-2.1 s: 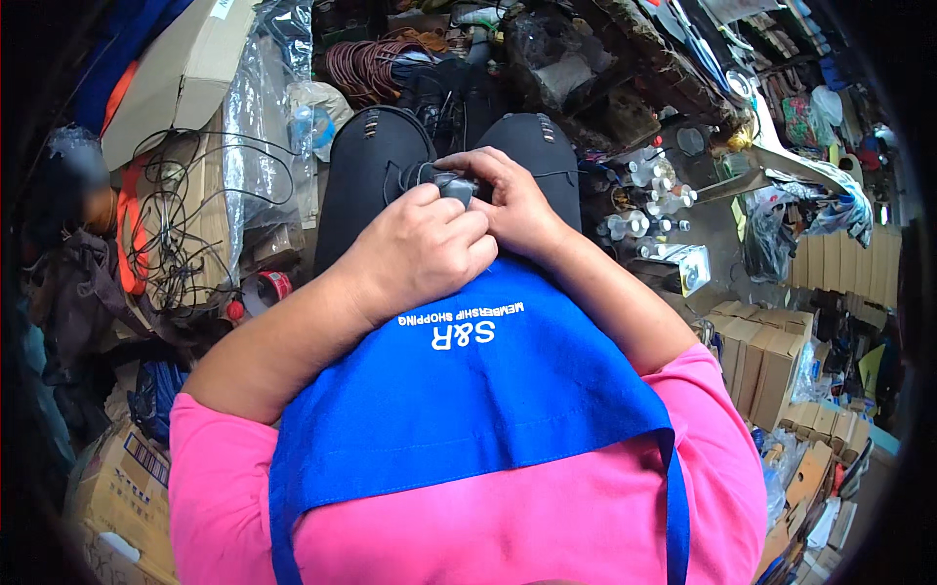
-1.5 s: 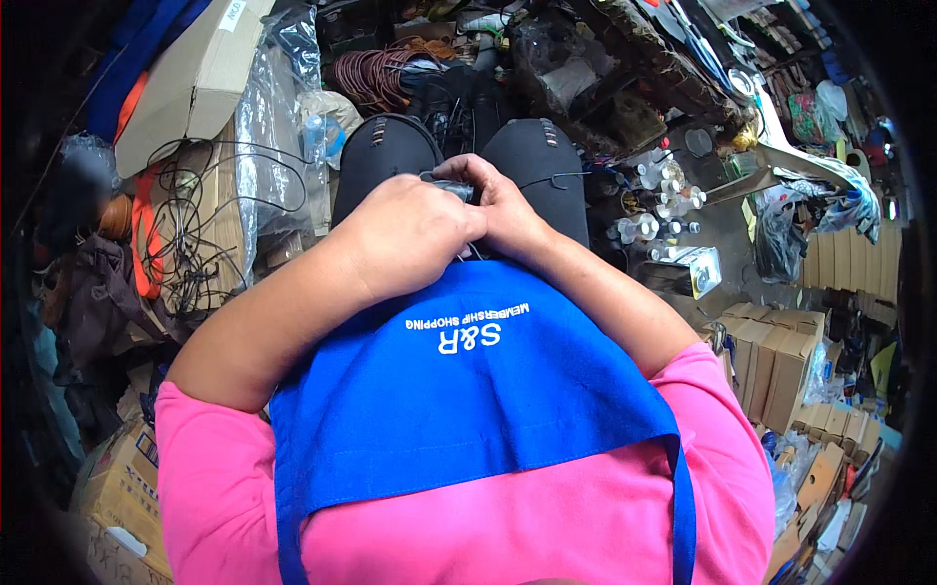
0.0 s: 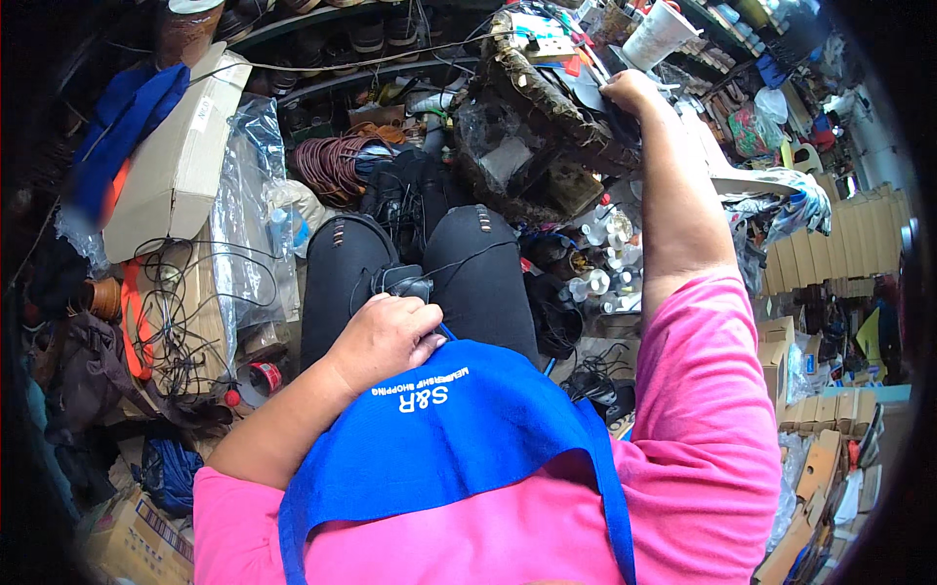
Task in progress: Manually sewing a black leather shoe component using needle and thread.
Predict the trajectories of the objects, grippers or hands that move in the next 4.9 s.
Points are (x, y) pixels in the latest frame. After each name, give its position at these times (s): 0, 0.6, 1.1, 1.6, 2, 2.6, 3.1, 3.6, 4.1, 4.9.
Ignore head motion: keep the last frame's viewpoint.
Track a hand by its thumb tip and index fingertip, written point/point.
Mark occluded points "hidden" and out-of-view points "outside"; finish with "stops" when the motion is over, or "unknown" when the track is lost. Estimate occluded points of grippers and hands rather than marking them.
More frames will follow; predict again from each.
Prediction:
small metal cutting tool: (600, 72) (525, 229) (433, 300) hidden hidden hidden hidden hidden (643, 98) hidden
left hand: (440, 343)/(427, 328) (419, 348)/(415, 335) (419, 342)/(417, 326) (433, 344)/(422, 340) (436, 348)/(422, 342) (444, 354)/(432, 350) (440, 354)/(425, 348) (439, 343)/(432, 338) (425, 339)/(438, 326) (319, 273)/(319, 222)
right hand: (597, 91)/(611, 89) (532, 245)/(537, 238) (437, 310)/(447, 305) (425, 304)/(438, 302) (432, 309)/(450, 308) (435, 303)/(448, 303) (433, 312)/(445, 309) (436, 307)/(447, 303) (627, 100)/(630, 105) (572, 75)/(575, 59)

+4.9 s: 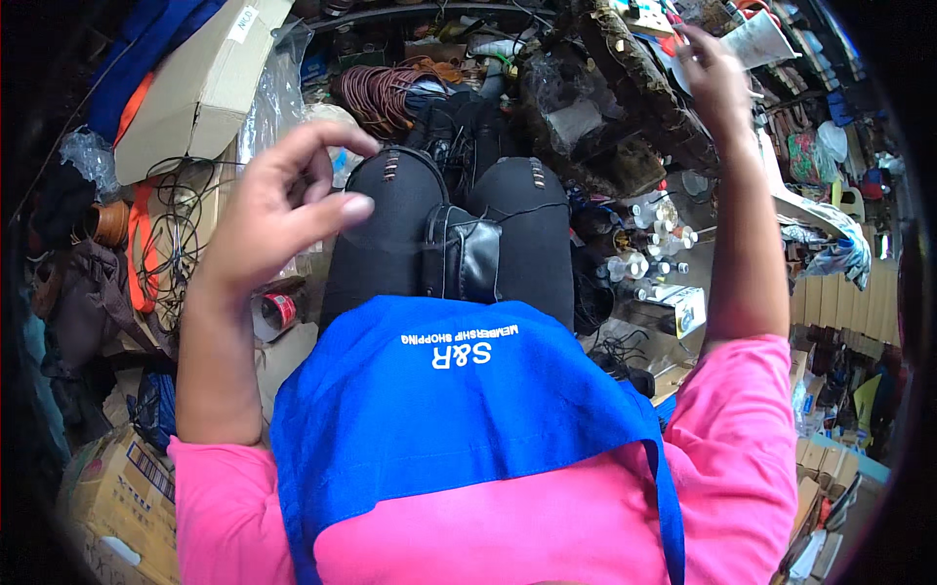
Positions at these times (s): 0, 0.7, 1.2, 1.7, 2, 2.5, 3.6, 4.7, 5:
black leather shoe upper: (461, 254) (499, 265) (495, 263) (495, 263) (491, 267) (494, 272) (478, 271) stops
needle with black thread: (520, 212) (540, 222) (543, 239) (525, 224) (516, 231) (514, 240) (441, 245) (482, 241) (473, 243)
left hand: (368, 220)/(376, 156) (487, 236)/(498, 208) (486, 227)/(503, 207) (487, 229)/(504, 210) (484, 236)/(500, 217) (486, 244)/(502, 225) (418, 251)/(441, 232) (454, 257)/(468, 247) (433, 261)/(455, 249)
right hand: (673, 55)/(678, 40) (660, 168)/(653, 151) (579, 243)/(570, 228) (552, 240)/(543, 227) (544, 244)/(532, 232) (535, 253)/(529, 240) (530, 273)/(503, 252) (531, 253)/(499, 245) (532, 255)/(500, 244)

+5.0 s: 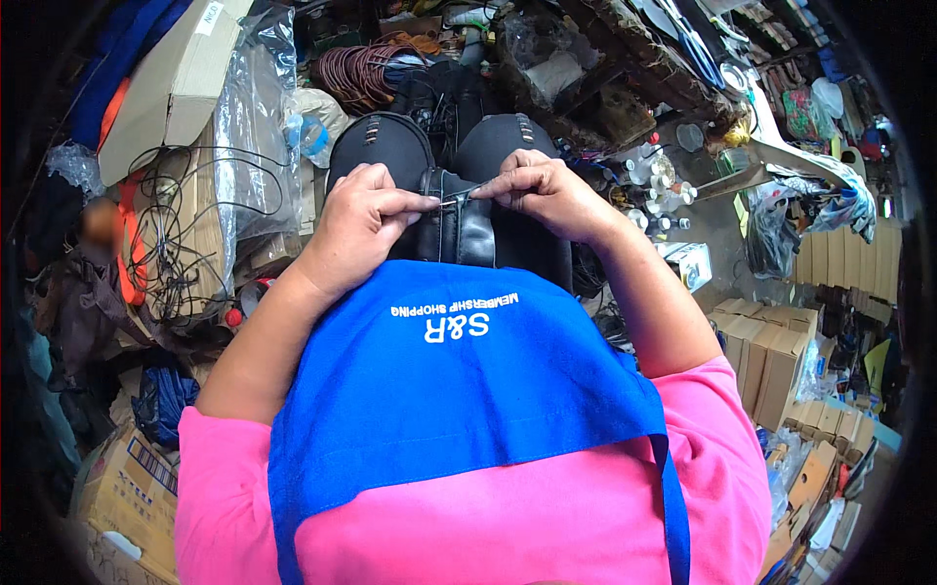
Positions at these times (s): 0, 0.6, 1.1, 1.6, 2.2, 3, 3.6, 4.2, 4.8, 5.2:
needle with black thread: (452, 199) (460, 192) (454, 191) (456, 189) (456, 190) (461, 185) (452, 191) (391, 189) (493, 94) (367, 108)
left hand: (410, 218)/(431, 202) (418, 205)/(440, 190) (417, 207)/(426, 193) (438, 206)/(435, 190) (437, 198)/(432, 191) (414, 200)/(417, 196) (381, 217)/(394, 211) (315, 130)/(326, 134) (465, 126)/(471, 80) (360, 100)/(364, 83)
right hand: (514, 205)/(479, 196) (500, 203)/(474, 189) (489, 202)/(482, 189) (475, 194)/(478, 176) (470, 194)/(478, 185) (498, 181)/(498, 174) (528, 184)/(503, 180) (558, 96)/(549, 109) (528, 83)/(518, 55) (439, 176)/(431, 126)

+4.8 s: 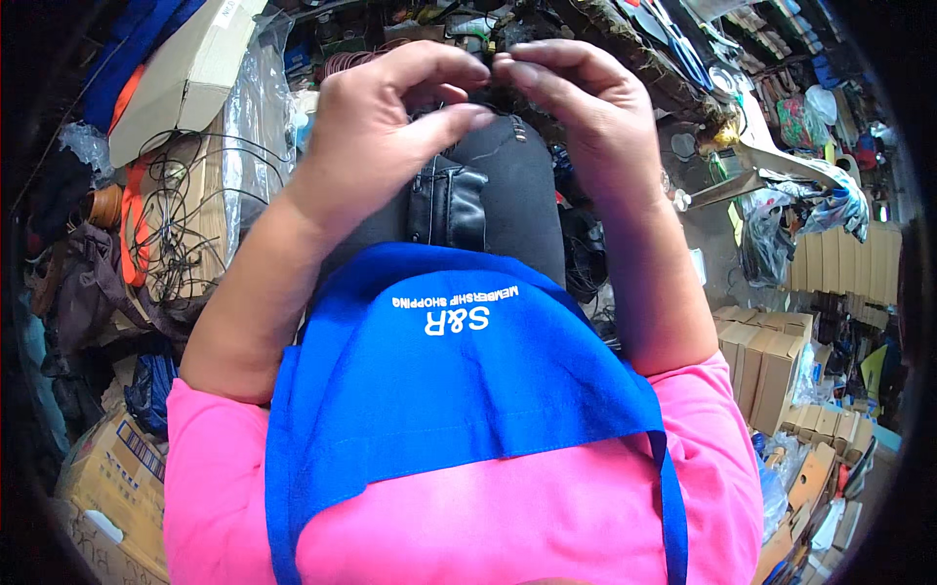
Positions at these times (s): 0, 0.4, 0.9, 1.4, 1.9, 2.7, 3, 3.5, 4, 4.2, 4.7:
black leather shoe upper: (448, 206) (448, 206) (448, 203) (445, 201) (450, 218) (455, 219) (457, 219) (431, 203) (429, 202) (447, 203) (442, 205)
needle with black thread: (493, 85) (376, 99) (444, 184) (446, 181) hidden hidden hidden (414, 161) (427, 178) (440, 185) (320, 192)
left hand: (468, 113)/(474, 72) (370, 91)/(374, 76) (401, 187)/(420, 174) (410, 189)/(427, 175) (455, 178)/(454, 174) (480, 233)/(467, 231) (445, 206)/(457, 189) (390, 146)/(394, 138) (413, 182)/(410, 171) (400, 195)/(401, 166) (239, 213)/(247, 205)
right hand: (525, 75)/(517, 51) (441, 165)/(435, 118) (485, 221)/(489, 214) (483, 221)/(483, 213) (469, 221)/(473, 213) (487, 210)/(491, 193) (465, 215)/(474, 199) (468, 228)/(474, 188) (468, 211)/(472, 192) (500, 214)/(501, 204) (603, 251)/(603, 246)

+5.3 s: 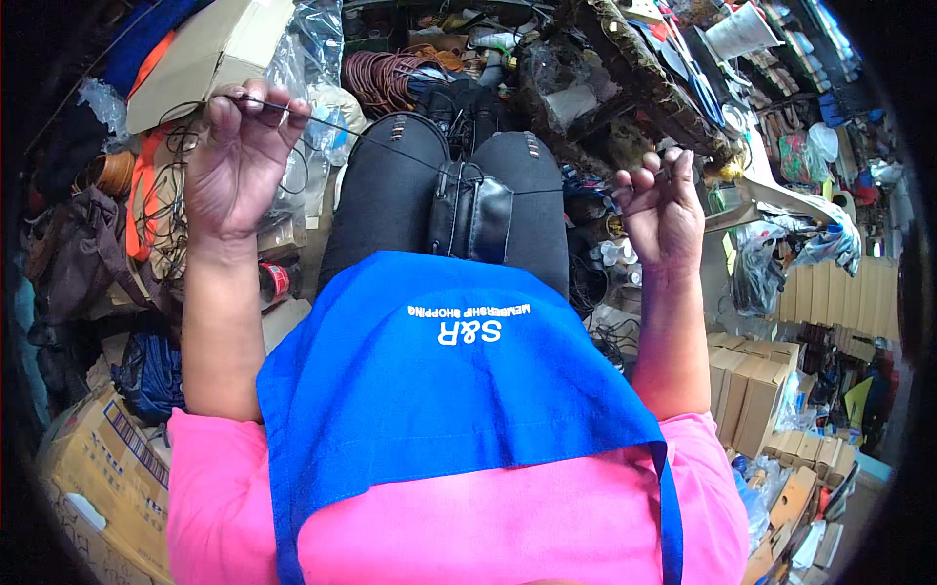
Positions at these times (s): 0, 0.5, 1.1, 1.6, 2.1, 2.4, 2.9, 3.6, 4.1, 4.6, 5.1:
black leather shoe upper: (470, 215) (470, 215) (470, 215) (473, 212) (476, 212) (475, 211) (475, 222) (467, 212) (464, 208) (465, 207) (491, 214)
needle with black thread: (315, 118) (348, 162) (440, 179) (455, 212) (461, 192) (460, 191) (461, 191) (462, 190) (453, 180) (448, 179) (517, 195)
left hand: (205, 113)/(232, 100) (242, 91)/(255, 111) (399, 178)/(425, 165) (426, 202)/(444, 183) (429, 192)/(439, 184) (432, 189)/(438, 184) (454, 192)/(448, 192) (443, 191)/(452, 182) (442, 183)/(438, 173) (437, 178)/(431, 171) (474, 249)/(488, 181)
right hand: (692, 157)/(671, 157) (690, 184)/(682, 191) (561, 216)/(561, 200) (497, 227)/(512, 235) (504, 228)/(521, 241) (503, 229)/(520, 242) (497, 223)/(507, 224) (486, 229)/(487, 205) (480, 219)/(483, 214) (480, 212)/(482, 204) (524, 236)/(517, 226)

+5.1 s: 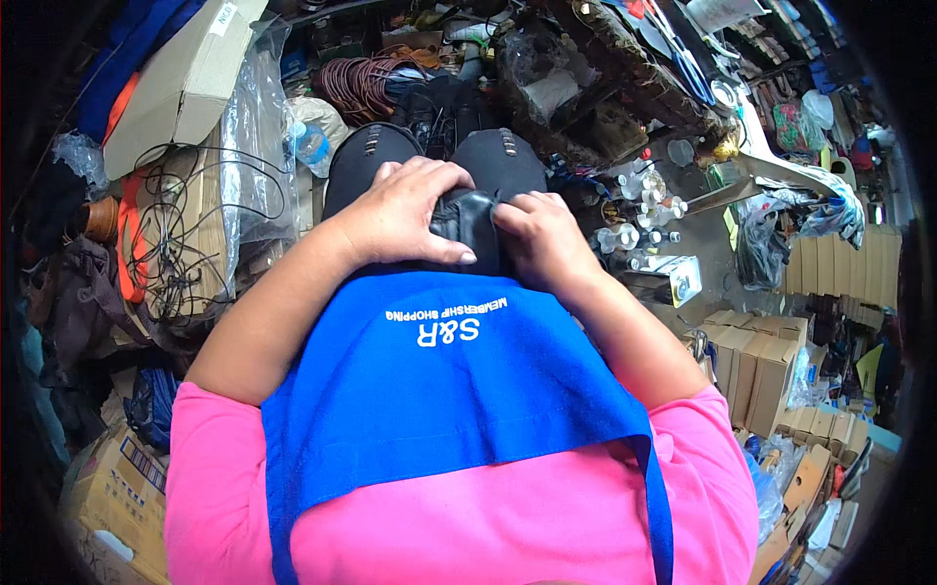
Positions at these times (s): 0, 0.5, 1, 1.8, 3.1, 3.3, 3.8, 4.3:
black leather shoe upper: (466, 225) (471, 220) (451, 228) (451, 221) (408, 221) (379, 201) (391, 180) (391, 180)
needle with black thread: (496, 197) (548, 201) (554, 203) (579, 205) (384, 167) (347, 144) (367, 148) outside
left hand: (456, 259)/(464, 186) (464, 258)/(468, 184) (501, 196)/(464, 196) (607, 163)/(582, 180) (319, 143)/(292, 127) (277, 107)/(248, 101) (247, 108)/(246, 95) outside
right hand: (508, 239)/(500, 229) (638, 172)/(628, 169) (643, 201)/(630, 182) (662, 193)/(637, 175) (442, 199)/(453, 212) (409, 188)/(430, 203) (480, 181)/(459, 183) outside/(381, 1)

